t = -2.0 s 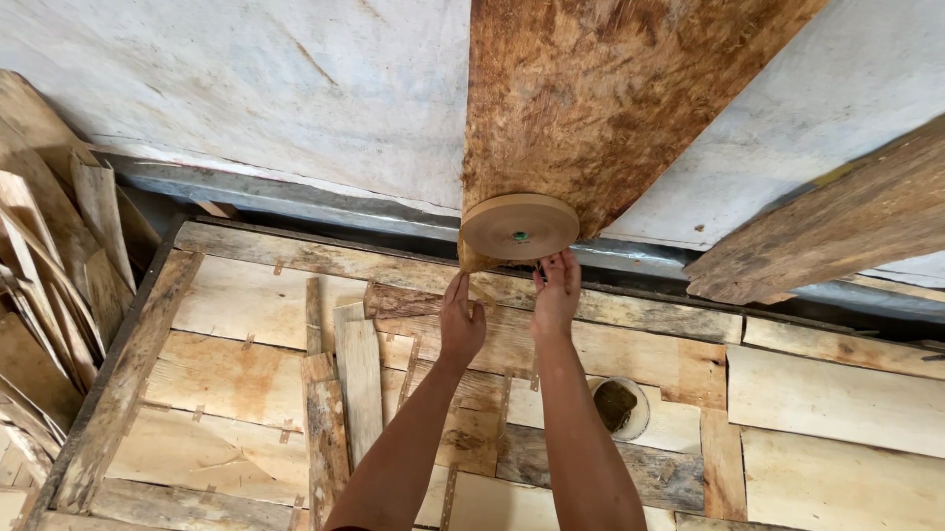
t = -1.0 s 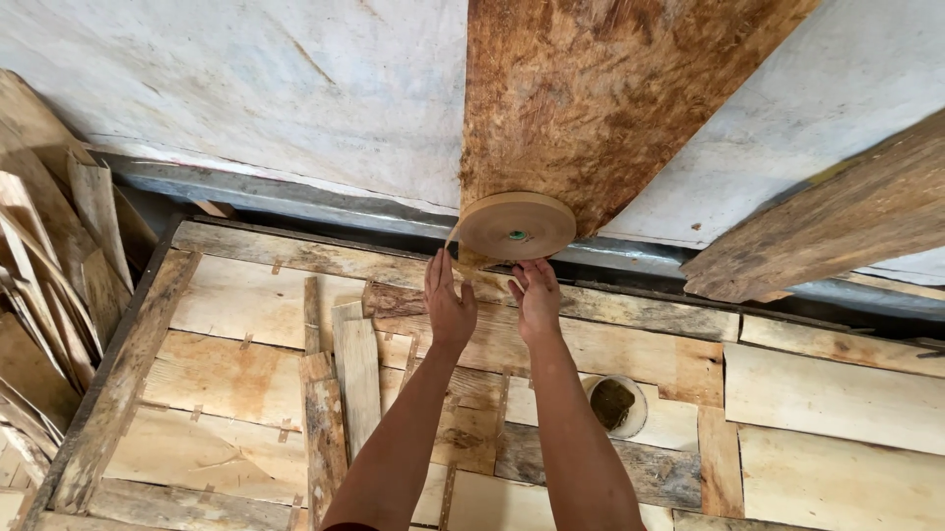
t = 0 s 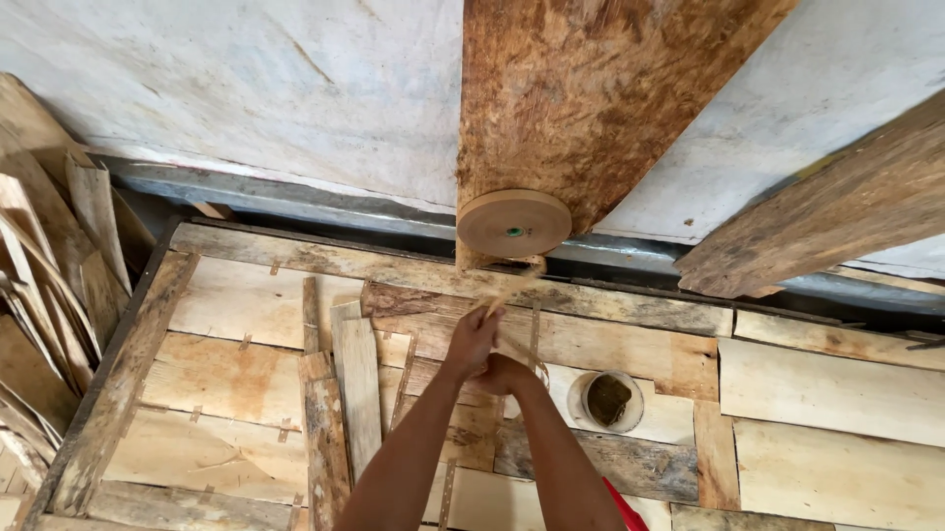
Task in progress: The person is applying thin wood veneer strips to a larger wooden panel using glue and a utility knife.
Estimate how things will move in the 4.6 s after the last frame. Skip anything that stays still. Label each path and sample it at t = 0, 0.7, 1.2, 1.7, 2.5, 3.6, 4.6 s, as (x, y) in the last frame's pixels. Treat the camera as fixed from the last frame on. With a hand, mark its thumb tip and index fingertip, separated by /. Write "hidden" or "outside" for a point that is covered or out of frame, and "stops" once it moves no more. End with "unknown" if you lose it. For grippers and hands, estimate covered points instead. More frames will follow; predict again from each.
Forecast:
long curly length of brown tape: (520, 327) (500, 349) (513, 360) (511, 368) (497, 376) (479, 401) (469, 400)
left hand: (498, 310)/(502, 315) (488, 344)/(479, 324) (500, 327)/(502, 343) (483, 337)/(480, 322) (504, 386)/(484, 361) (475, 263)/(458, 257) (467, 259)/(468, 256)
right hand: (468, 373)/(475, 375) (498, 304)/(488, 312) (485, 370)/(487, 374) (528, 308)/(522, 308) (531, 302)/(518, 310) (520, 298)/(525, 286) (472, 251)/(471, 254)

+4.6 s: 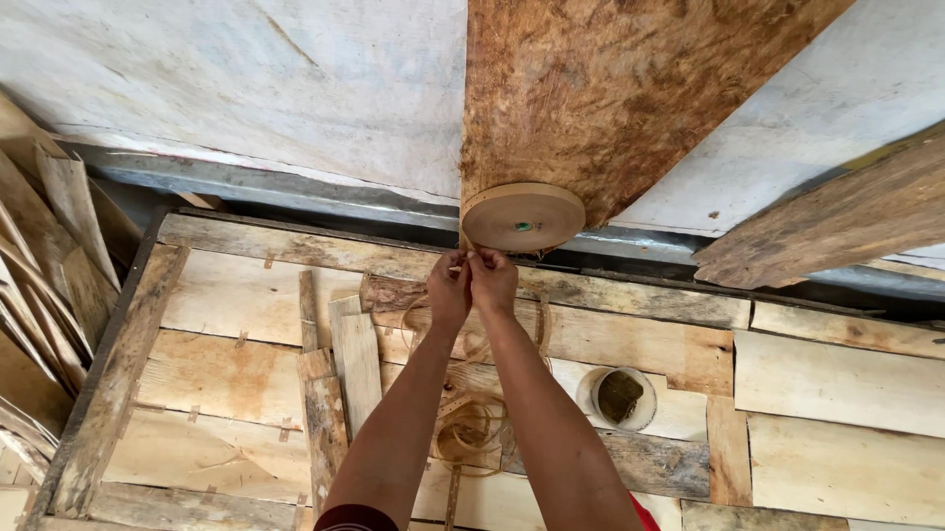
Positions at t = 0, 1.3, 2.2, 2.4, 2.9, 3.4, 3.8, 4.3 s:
long curly length of brown tape: (472, 406) (468, 410) (480, 401) (480, 397) (492, 409) (498, 428) stops
left hand: (467, 259)/(468, 255) (468, 278)/(467, 273) (484, 391)/(476, 371) (463, 397)/(455, 383) (484, 464)/(481, 445) (490, 481)/(489, 475) (485, 482)/(486, 473) (479, 473)/(485, 461)
right hand: (472, 251)/(471, 253) (469, 256)/(469, 259) (553, 342)/(545, 334) (590, 370)/(596, 353) (499, 455)/(497, 446) (500, 480)/(496, 460) (496, 480)/(498, 469) (525, 444)/(520, 448)

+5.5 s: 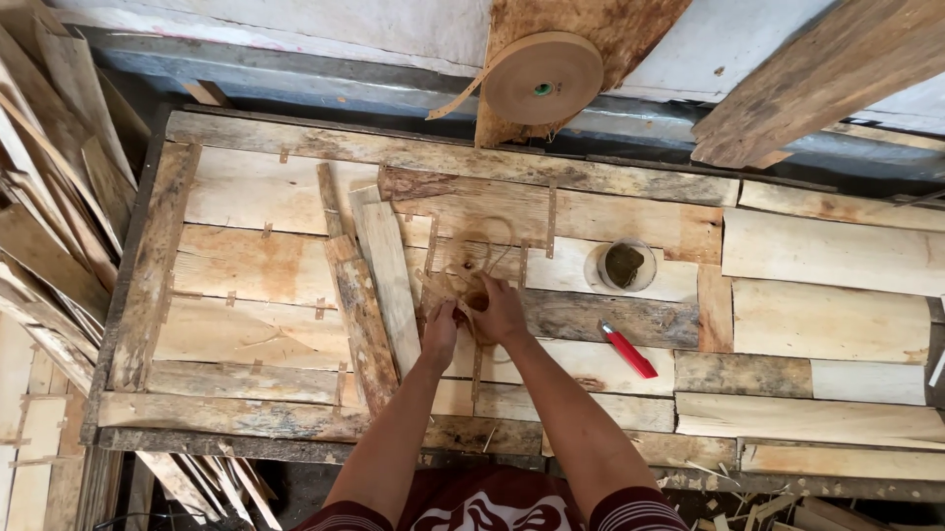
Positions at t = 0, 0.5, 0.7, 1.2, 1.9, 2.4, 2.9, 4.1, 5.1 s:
long curly length of brown tape: (480, 273) (492, 293) (529, 292) (691, 310) (820, 313) (797, 327) stops
short strip of brown tape: (477, 361) (481, 356) (488, 368) (650, 342) (682, 381) (618, 380) (604, 376) (627, 267) (614, 296)
red utility knife: (628, 351) (628, 351) (628, 351) (628, 351) (628, 351) (619, 345) (666, 332) (677, 332) (677, 332)
left hand: (451, 299)/(463, 303) (478, 297)/(486, 306) (501, 302)/(519, 304) (661, 322)/(660, 324) (705, 332)/(701, 331) (607, 345)/(604, 345) (605, 346)/(600, 347) (627, 274)/(620, 291) (619, 299)/(614, 308)
right hand: (465, 314)/(484, 271) (493, 303)/(498, 281) (538, 298)/(544, 278) (720, 319)/(730, 303) (809, 326)/(893, 330) (632, 361)/(640, 337) (662, 344)/(680, 332) (636, 261)/(666, 245) (622, 267)/(654, 261)

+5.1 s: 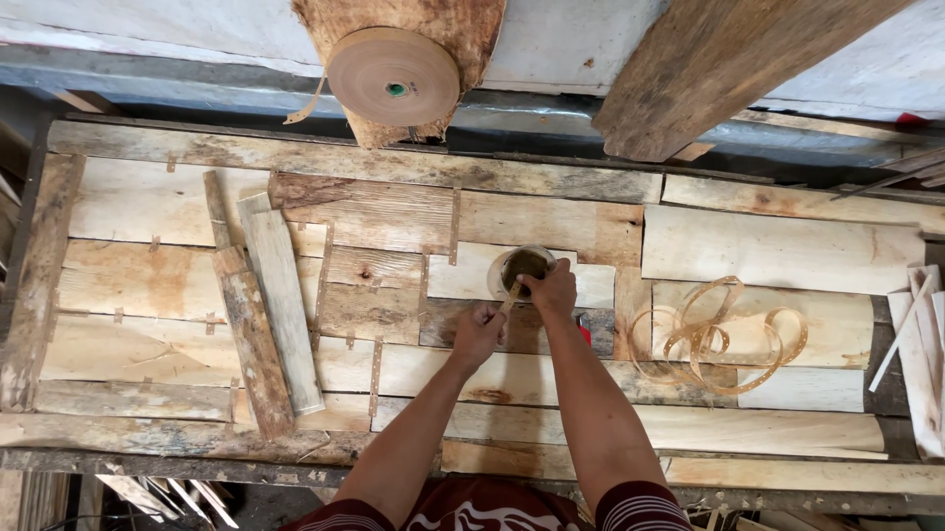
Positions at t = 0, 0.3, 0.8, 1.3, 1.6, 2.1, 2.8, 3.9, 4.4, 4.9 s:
short strip of brown tape: (505, 308) (495, 317) (494, 323) (490, 357) (461, 384) (391, 393) (399, 392) (403, 394) stops
left hand: (505, 313)/(500, 323) (491, 327)/(489, 339) (490, 332)/(488, 343) (489, 362)/(491, 370) (464, 376)/(465, 390) (404, 383)/(406, 397) (409, 387)/(411, 399) (410, 383)/(410, 392) (395, 377)/(394, 362) (395, 368)/(401, 333)
right hand: (518, 276)/(554, 269) (529, 266)/(556, 265) (515, 289)/(521, 279) (505, 311)/(509, 308) (482, 324)/(485, 321) (406, 329)/(409, 324) (417, 323)/(422, 321) (415, 322)/(419, 322) (425, 321)/(432, 311) (418, 317)/(433, 318)

